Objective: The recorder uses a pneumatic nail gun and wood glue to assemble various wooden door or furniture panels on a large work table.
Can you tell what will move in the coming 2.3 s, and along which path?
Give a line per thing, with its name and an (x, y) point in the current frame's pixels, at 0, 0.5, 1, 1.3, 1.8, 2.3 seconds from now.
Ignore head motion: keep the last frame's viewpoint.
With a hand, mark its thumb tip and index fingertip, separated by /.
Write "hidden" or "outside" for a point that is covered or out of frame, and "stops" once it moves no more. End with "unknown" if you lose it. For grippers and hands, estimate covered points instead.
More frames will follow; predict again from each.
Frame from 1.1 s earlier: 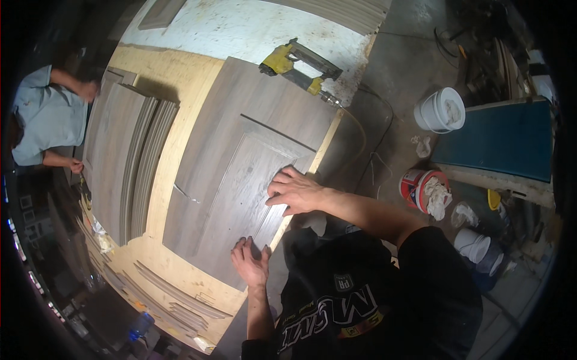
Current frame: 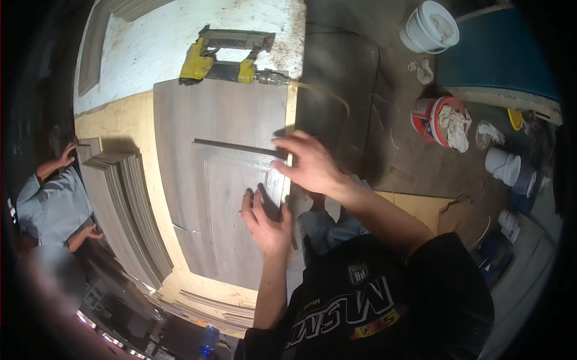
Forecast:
yellow pneumatic nail gun: (225, 59) (225, 59) (225, 59) (225, 59) (213, 69) (357, 194)
gray wooden door panel with trim: (242, 205) (241, 206) (238, 203) (237, 204) (236, 207) (254, 216)
left hand: (287, 206)/(260, 192) (281, 175)/(270, 149) (279, 178)/(271, 154) (281, 180)/(273, 155) (281, 180)/(271, 155) (283, 185)/(281, 164)
right hand: (276, 165)/(278, 146) (286, 174)/(290, 167) (287, 176)/(288, 167) (277, 94)/(276, 81) (222, 99)/(202, 64) (366, 214)/(352, 168)

